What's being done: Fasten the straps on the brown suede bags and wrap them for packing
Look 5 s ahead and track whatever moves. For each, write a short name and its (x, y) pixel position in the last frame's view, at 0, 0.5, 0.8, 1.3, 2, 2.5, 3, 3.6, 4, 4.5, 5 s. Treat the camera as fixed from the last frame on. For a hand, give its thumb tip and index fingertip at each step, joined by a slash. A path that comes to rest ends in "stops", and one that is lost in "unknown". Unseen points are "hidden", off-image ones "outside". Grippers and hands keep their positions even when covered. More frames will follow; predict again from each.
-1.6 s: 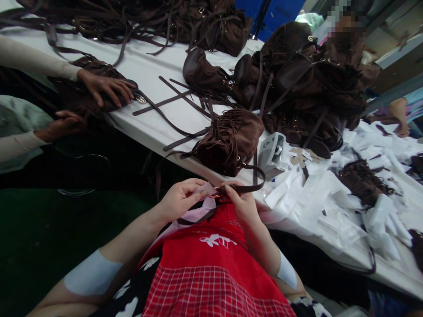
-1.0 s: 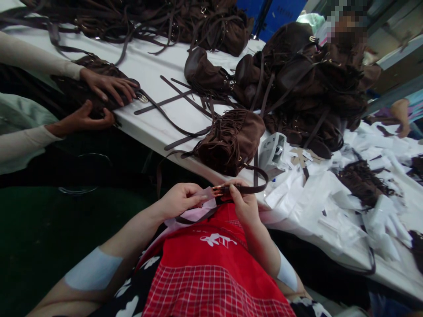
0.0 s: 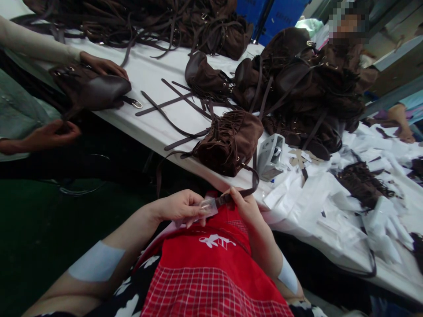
long translucent white strap sleeve: (198, 214) (196, 213) (195, 214) (196, 216) (211, 204) (211, 208) (207, 208) (207, 203) (203, 207) (204, 206) (210, 203)
left hand: (210, 211)/(204, 223) (215, 205)/(208, 217) (215, 207)/(211, 215) (219, 206)/(215, 214) (226, 179)/(222, 186) (237, 168)/(228, 179) (223, 194)/(219, 205) (226, 185)/(224, 197) (225, 185)/(224, 198) (216, 192)/(214, 198) (216, 183)/(215, 195)
right hand: (231, 188)/(223, 199) (234, 188)/(225, 200) (232, 188)/(232, 203) (236, 185)/(225, 191) (236, 169)/(231, 176) (219, 189)/(219, 190) (236, 173)/(233, 187) (247, 162)/(243, 172) (228, 168)/(223, 176) (213, 189)/(207, 188) (216, 199)/(211, 198)

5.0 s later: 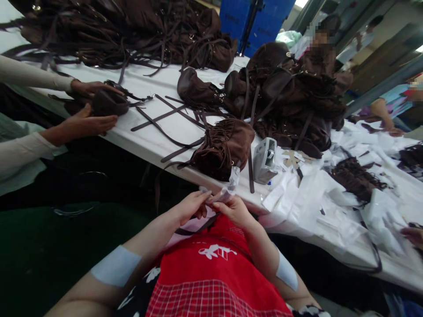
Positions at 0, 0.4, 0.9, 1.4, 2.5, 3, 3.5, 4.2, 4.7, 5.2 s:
brown fringed suede bag with strap: (224, 148) (225, 149) (228, 151) (229, 155) stops
long translucent white strap sleeve: (208, 210) (214, 211) (216, 211) (213, 211) (211, 215) (219, 213) (223, 202) (226, 199) (228, 199) (219, 206)
small tan and white paper strip: hidden hidden hidden hidden hidden hidden hidden hidden (292, 160) (283, 177)
left hand: (213, 190)/(213, 203) (225, 205)/(221, 209) (219, 187)/(221, 203) (227, 188)/(224, 193) (220, 199)/(228, 205) (220, 203)/(226, 207) (233, 197)/(227, 200) (233, 200)/(226, 206) (236, 198)/(228, 203) (235, 197)/(230, 195)
right hand: (214, 206)/(209, 205) (217, 200)/(216, 198) (220, 199)/(218, 197) (233, 202)/(227, 197) (232, 199)/(234, 201) (236, 197)/(234, 201) (235, 194)/(231, 198) (294, 163)/(294, 162) (296, 162)/(298, 162) (288, 189)/(284, 188)

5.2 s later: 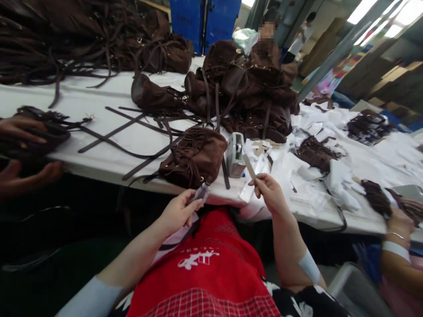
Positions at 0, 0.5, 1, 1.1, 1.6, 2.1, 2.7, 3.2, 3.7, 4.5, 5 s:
long translucent white strap sleeve: (190, 214) (185, 217) (184, 217) (184, 216) (183, 218) (177, 231) (173, 234) (172, 234) (174, 234) (186, 221) (186, 220)
small tan and white paper strip: (250, 169) (212, 207) (191, 199) (190, 196) (185, 192) (187, 195) (183, 196) (185, 198) (185, 194) (190, 194) (191, 195)
left hand: (203, 200)/(201, 199) (197, 194)/(197, 197) (196, 194)/(191, 190) (195, 194)/(191, 193) (193, 196)/(191, 202) (193, 201)/(192, 202) (190, 202)/(194, 194) (193, 203)/(190, 206) (188, 194)/(189, 199) (192, 195)/(192, 200) (193, 196)/(192, 201)
right hand: (255, 179)/(253, 178) (215, 212)/(220, 218) (199, 199)/(196, 201) (199, 197)/(195, 199) (200, 205)/(196, 201) (192, 204)/(189, 203) (186, 196)/(184, 191) (189, 199)/(188, 200) (196, 202)/(183, 194) (241, 158)/(240, 164) (244, 167)/(244, 170)

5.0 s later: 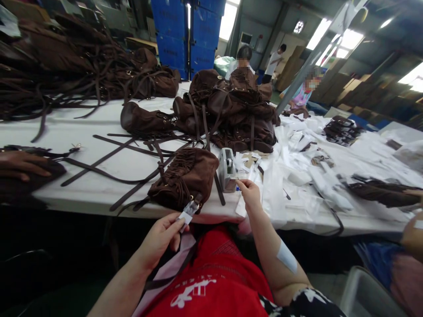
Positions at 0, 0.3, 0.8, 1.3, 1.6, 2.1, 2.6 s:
long translucent white strap sleeve: (182, 247) (182, 248) (176, 256) (175, 258) (176, 259) (180, 249) (184, 246)
small tan and white paper strip: (185, 217) (186, 218) (190, 216) (190, 217) (190, 218) (190, 217) (194, 224)
piece of clear tape: (233, 180) (233, 184) (216, 199) (194, 217) (193, 219) (191, 218) (195, 225)
left hand: (187, 218)/(187, 223) (188, 219)/(188, 224) (191, 219)/(193, 222) (193, 221)/(195, 221) (193, 215)/(192, 218) (185, 211)/(190, 221) (191, 221)/(192, 214)
right hand: (236, 181)/(236, 183) (234, 184)/(234, 188) (217, 201)/(220, 205) (193, 220)/(200, 225) (194, 225)/(195, 228) (189, 221)/(193, 226) (197, 217)/(198, 220)

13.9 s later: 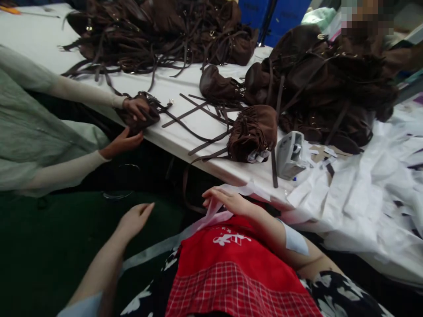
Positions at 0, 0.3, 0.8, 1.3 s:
long translucent white strap sleeve: (208, 214) (210, 204) (198, 202) (205, 206)
right hand: (213, 191)/(204, 198) (192, 223)/(192, 229) (213, 182)/(205, 185) (208, 192)/(205, 195)

